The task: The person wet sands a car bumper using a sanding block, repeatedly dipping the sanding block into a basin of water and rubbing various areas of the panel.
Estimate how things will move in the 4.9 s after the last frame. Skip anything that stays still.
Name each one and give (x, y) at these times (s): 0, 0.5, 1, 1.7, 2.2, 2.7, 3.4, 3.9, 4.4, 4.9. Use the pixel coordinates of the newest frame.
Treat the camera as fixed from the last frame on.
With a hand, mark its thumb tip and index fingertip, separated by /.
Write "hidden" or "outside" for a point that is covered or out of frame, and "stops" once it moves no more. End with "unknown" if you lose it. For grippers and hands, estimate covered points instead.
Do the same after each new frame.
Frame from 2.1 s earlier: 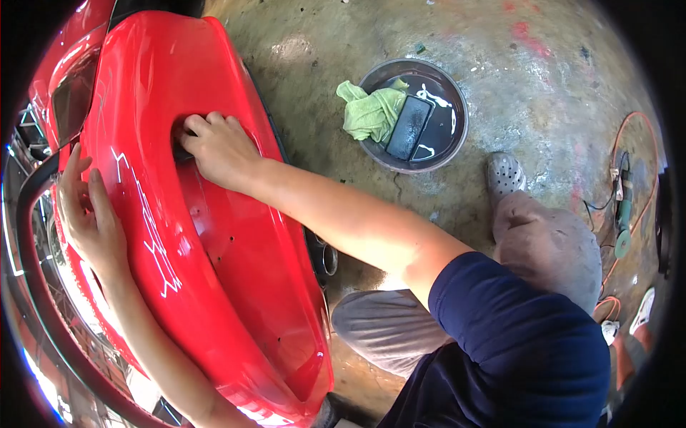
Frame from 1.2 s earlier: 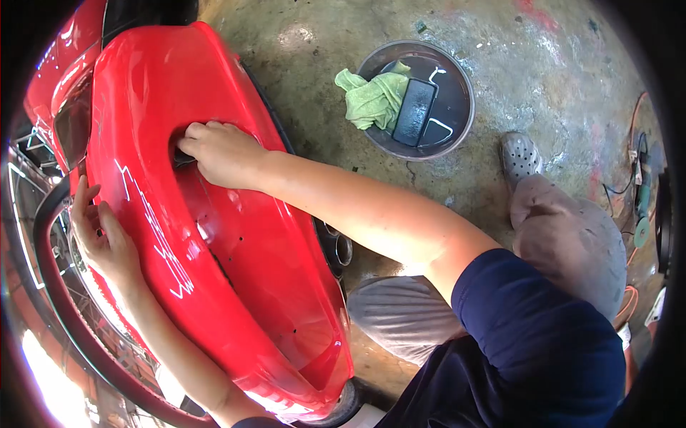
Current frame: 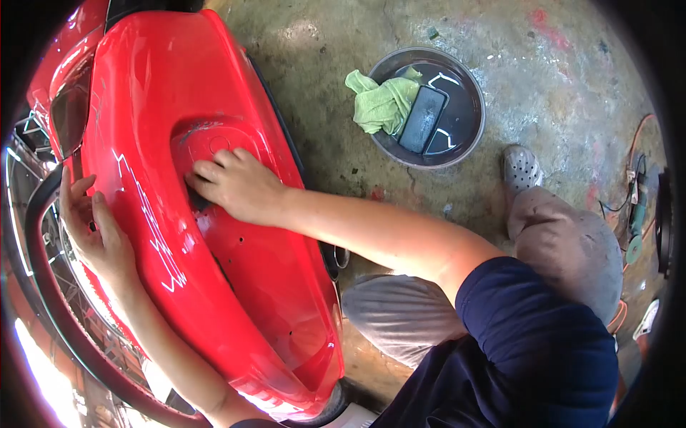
black sandpaper-wrapped sanding block: (199, 197) (186, 164) (192, 172) (217, 212) (195, 163) (194, 158) (189, 148) (186, 153) (321, 103) (434, 88)
left hand: (92, 193)/(67, 168) (91, 191)/(66, 166) (90, 191)/(70, 165) (92, 195)/(78, 168) (91, 195)/(79, 166) (91, 194)/(81, 165) (91, 195)/(81, 167) (94, 196)/(83, 169) (96, 197)/(81, 171) (89, 209)/(67, 186)
right hand: (213, 190)/(198, 179) (200, 164)/(183, 154) (210, 174)/(191, 161) (237, 212)/(215, 193) (214, 164)/(193, 146) (209, 160)/(192, 147) (210, 153)/(194, 139) (205, 150)/(187, 137) (407, 86)/(406, 74) (440, 100)/(432, 88)

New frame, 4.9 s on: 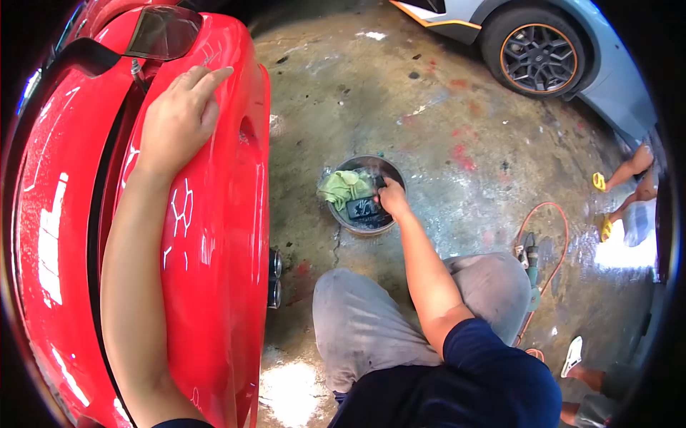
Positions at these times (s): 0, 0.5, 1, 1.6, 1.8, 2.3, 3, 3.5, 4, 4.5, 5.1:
black sandpaper-wrapped sanding block: (378, 184) (378, 198) (354, 176) (369, 159) (371, 153) (374, 158) (372, 161) (342, 142) hidden hidden (268, 144)
left hand: (207, 96)/(226, 67) (205, 92)/(218, 65) (206, 94)/(226, 58) (350, 151)/(360, 135) (402, 201)/(386, 188) (407, 209)/(394, 217) (405, 206)/(398, 214) (323, 156)/(317, 153) (257, 137)/(238, 131) (262, 125)/(234, 129) (264, 138)/(242, 136)
right hand: (380, 192)/(376, 185) (377, 197)/(372, 192) (368, 186)/(362, 178) (380, 163)/(375, 163) (376, 156)/(375, 157) (377, 157)/(373, 157) (376, 160)/(373, 157) (340, 141)/(340, 137) (258, 144)/(243, 128) (353, 160)/(360, 140) (350, 165)/(357, 143)

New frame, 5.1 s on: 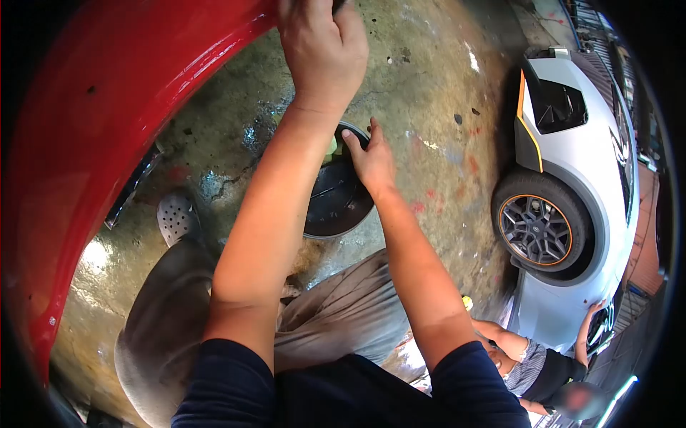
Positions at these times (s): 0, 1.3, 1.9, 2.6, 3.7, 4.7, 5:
black sandpaper-wrapped sanding block: (337, 5) hidden outside outside outside outside hidden
left hand: outside outside outside outside (353, 3)/outside outside outside

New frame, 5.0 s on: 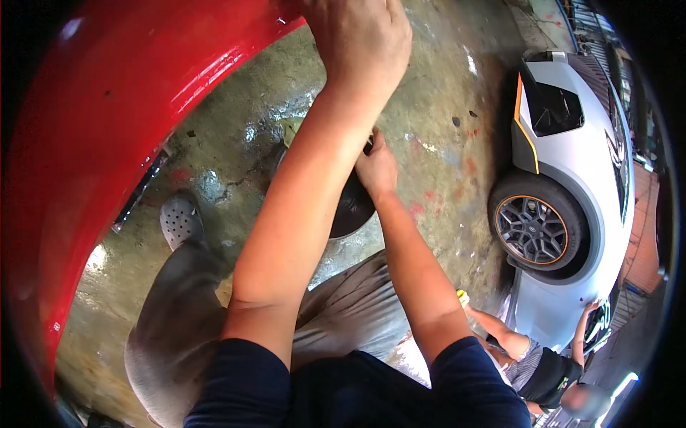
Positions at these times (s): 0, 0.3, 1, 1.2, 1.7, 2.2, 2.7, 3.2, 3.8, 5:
black sandpaper-wrapped sanding block: hidden hidden hidden hidden outside outside outside (362, 3) outside outside
left hand: outside outside outside outside outside (390, 8)/outside (409, 8)/outside (378, 20)/outside (365, 10)/outside outside

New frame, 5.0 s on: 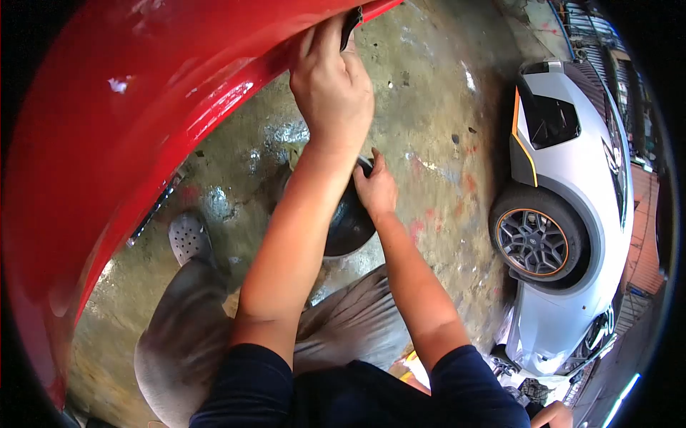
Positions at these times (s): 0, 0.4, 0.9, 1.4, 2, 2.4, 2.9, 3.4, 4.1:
black sandpaper-wrapped sanding block: (349, 28) (344, 39) (366, 19) (378, 100) (383, 176) (385, 211) (364, 196) (360, 211) hidden
left hand: (349, 36)/(346, 12) (340, 42)/(336, 17) (363, 36)/outside (351, 192)/(344, 189) (325, 221)/(330, 204) (385, 217)/(390, 184) (363, 182)/(356, 186) (359, 198)/(358, 188) (376, 192)/(346, 184)
right hand: (356, 168)/(376, 153) (356, 163)/(377, 148) (356, 166)/(377, 151) (363, 171)/(377, 149) (387, 192)/(399, 167) (391, 222)/(383, 204) (372, 195)/(369, 174) (368, 220)/(373, 199) (358, 207)/(366, 186)

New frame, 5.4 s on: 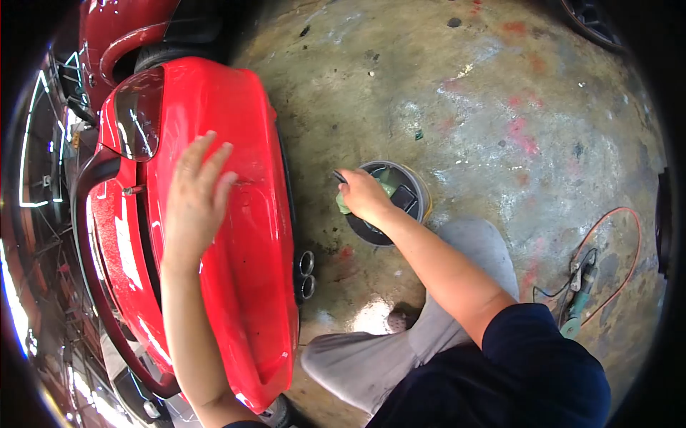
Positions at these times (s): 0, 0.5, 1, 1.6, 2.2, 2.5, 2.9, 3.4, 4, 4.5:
black sandpaper-wrapped sanding block: (341, 178) (321, 202) (230, 197) (233, 196) (228, 199) (222, 203) (229, 198) (230, 197) (224, 207) (223, 200)
left hand: (226, 175)/(225, 145) (197, 191)/(194, 173) (182, 185)/(180, 168) (199, 192)/(199, 173) (197, 187)/(198, 169) (197, 187)/(199, 169) (199, 187)/(200, 170) (200, 186)/(203, 171) (206, 188)/(207, 173) (207, 189)/(208, 174)
right hand: (341, 185)/(339, 172) (325, 208)/(316, 196) (239, 204)/(229, 193) (238, 203)/(235, 197) (232, 204)/(228, 199) (231, 208)/(226, 202) (231, 205)/(226, 198) (235, 204)/(229, 197) (230, 213)/(225, 204) (227, 207)/(224, 199)

